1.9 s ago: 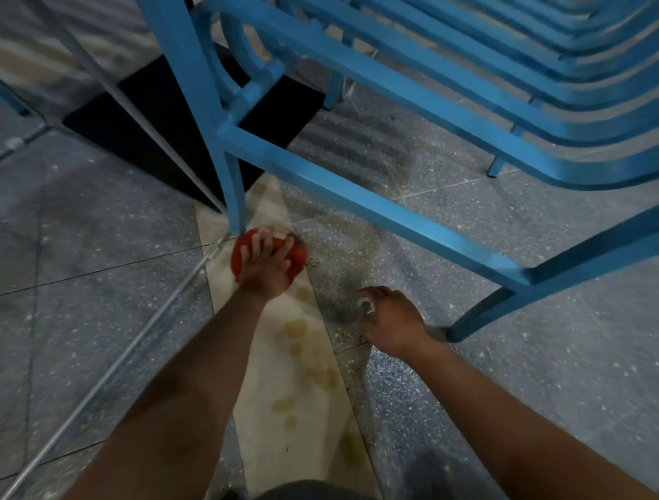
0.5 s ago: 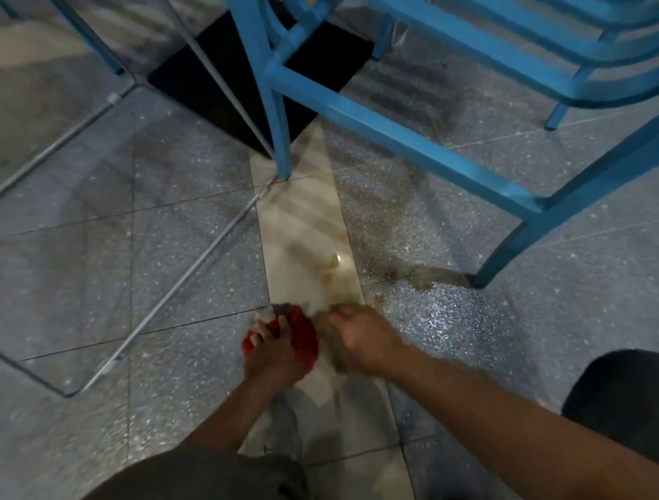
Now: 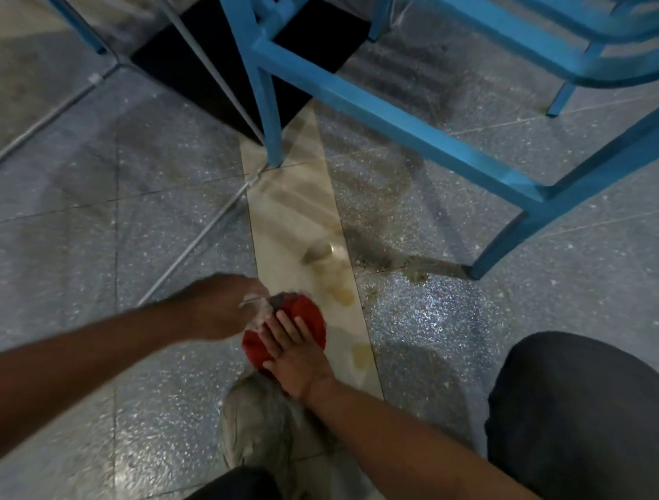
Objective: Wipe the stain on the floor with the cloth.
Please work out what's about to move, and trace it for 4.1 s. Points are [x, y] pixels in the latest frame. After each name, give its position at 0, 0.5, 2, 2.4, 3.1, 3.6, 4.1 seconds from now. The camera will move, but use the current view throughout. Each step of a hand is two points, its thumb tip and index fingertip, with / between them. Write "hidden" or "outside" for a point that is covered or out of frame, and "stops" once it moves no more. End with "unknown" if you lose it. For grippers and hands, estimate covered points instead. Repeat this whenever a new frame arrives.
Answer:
round red cloth: [285, 332] [355, 377] [363, 315] [361, 286] [328, 254] [360, 247] [346, 332]
left hand: [258, 303]/[267, 295] [316, 291]/[321, 275] [313, 262]/[314, 249] [313, 257]/[315, 240] [271, 249]/[271, 237] [272, 243]/[270, 229] [254, 243]/[251, 228]
right hand: [270, 363]/[267, 325] [331, 404]/[336, 375] [345, 327]/[347, 300] [343, 298]/[346, 273] [311, 267]/[317, 232] [341, 251]/[358, 227] [325, 346]/[335, 315]

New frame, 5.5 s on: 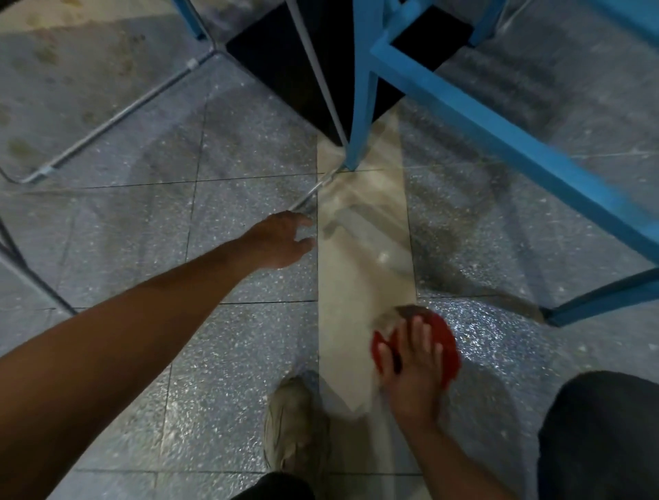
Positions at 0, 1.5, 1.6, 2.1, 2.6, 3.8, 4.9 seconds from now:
round red cloth: [415, 348] [339, 333] [378, 352] [459, 278] [463, 313] hidden hidden
left hand: [318, 238]/[311, 219] [330, 234]/[327, 212] [325, 235]/[320, 213] [374, 226]/[366, 207] [374, 256]/[378, 222] unknown
right hand: [386, 352]/[401, 327] [326, 369]/[311, 352] [369, 391]/[354, 375] [470, 253]/[468, 255] [471, 280]/[454, 269] unknown

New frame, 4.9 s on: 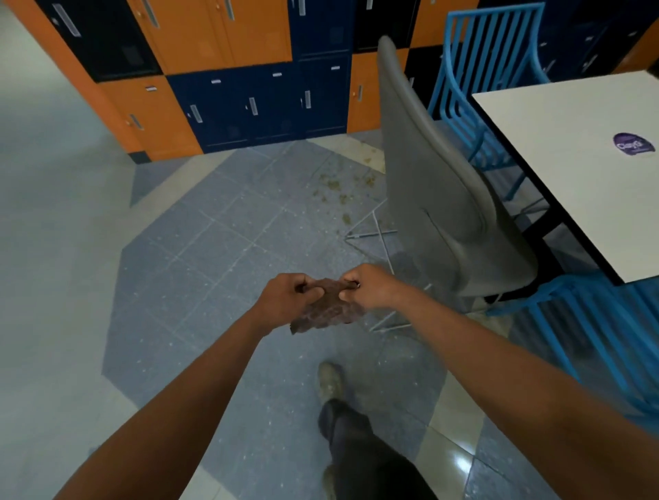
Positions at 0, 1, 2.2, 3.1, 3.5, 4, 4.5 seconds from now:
round red cloth: [327, 305] [271, 127] [306, 65] [314, 105] [317, 135] [322, 149] [310, 153]
left hand: [318, 291]/[316, 295] [265, 117]/[263, 121] [302, 64]/[298, 62] [314, 104]/[312, 103] [304, 142]/[305, 142] [323, 154]/[328, 148] [308, 156]/[315, 152]
right hand: [341, 297]/[341, 296] [280, 125]/[281, 128] [310, 68]/[309, 70] [321, 105]/[320, 108] [317, 142]/[318, 142] [329, 155]/[332, 157] [327, 157]/[329, 160]

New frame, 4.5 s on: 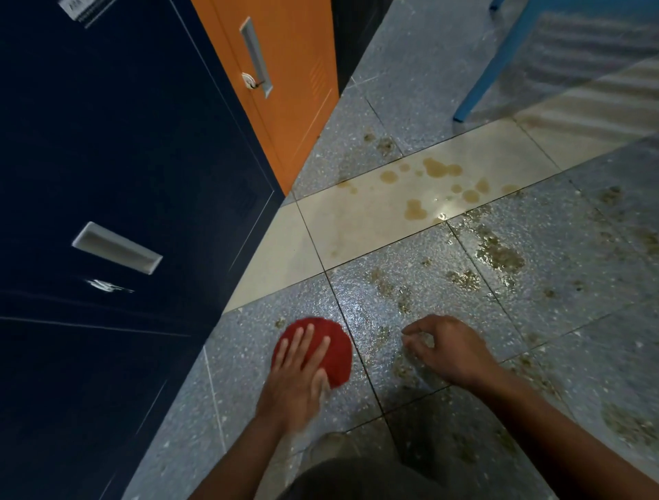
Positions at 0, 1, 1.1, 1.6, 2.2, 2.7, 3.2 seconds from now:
round red cloth: [312, 354] [333, 332] [321, 285] [341, 307] [364, 316] [368, 354] [498, 462]
left hand: [318, 369]/[318, 336] [335, 352]/[346, 322] [335, 297]/[330, 267] [348, 325]/[356, 295] [373, 337]/[382, 305] [377, 380]/[386, 342] [490, 492]/[523, 470]
right hand: [405, 337]/[405, 332] [460, 323]/[458, 318] [460, 333]/[456, 328] [470, 333]/[466, 327] [510, 354]/[504, 347] [536, 362]/[531, 355] [562, 392]/[555, 382]

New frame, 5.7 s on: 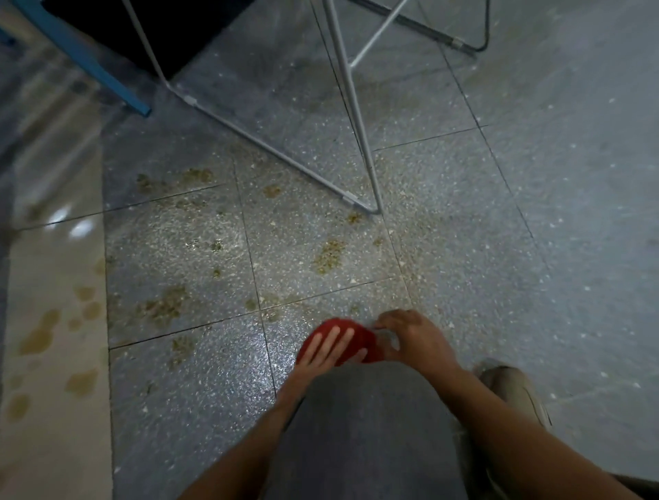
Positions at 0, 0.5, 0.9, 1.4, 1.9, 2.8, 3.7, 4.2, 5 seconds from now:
round red cloth: [341, 353] [360, 300] [372, 247] [339, 226] [346, 273] [311, 333] [292, 323] [219, 361] [248, 394]
left hand: [355, 376]/[362, 338] [373, 319]/[375, 287] [385, 259]/[384, 230] [353, 233]/[348, 207] [364, 287]/[359, 255] [328, 354]/[325, 318] [318, 337]/[306, 303] [244, 362]/[220, 335] [273, 407]/[258, 373]
right hand: [383, 343]/[377, 329] [412, 289]/[411, 271] [406, 286]/[404, 268] [407, 283]/[404, 265] [394, 272]/[392, 253] [342, 298]/[340, 275] [338, 304]/[334, 282] [289, 322]/[282, 298] [250, 333]/[242, 311]

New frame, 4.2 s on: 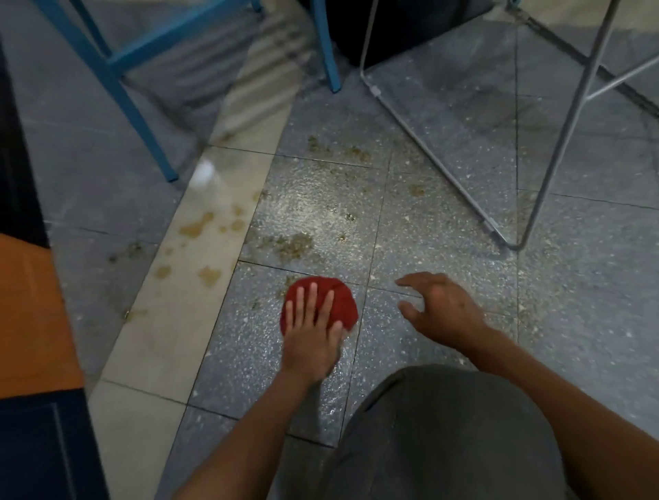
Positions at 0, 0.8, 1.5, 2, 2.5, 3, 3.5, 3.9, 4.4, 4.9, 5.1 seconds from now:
round red cloth: [319, 310] [328, 352] [263, 369] [299, 401] [215, 337] hidden hidden outside [103, 323] [130, 308] [108, 268]
left hand: [339, 321]/[327, 289] [345, 374]/[343, 338] [280, 385]/[271, 351] [310, 418]/[308, 381] [170, 328]/[209, 318] unknown
right hand: [401, 304]/[400, 281] [364, 297]/[361, 276] [390, 294]/[388, 273] [386, 285]/[383, 263] [360, 277]/[353, 250] unknown

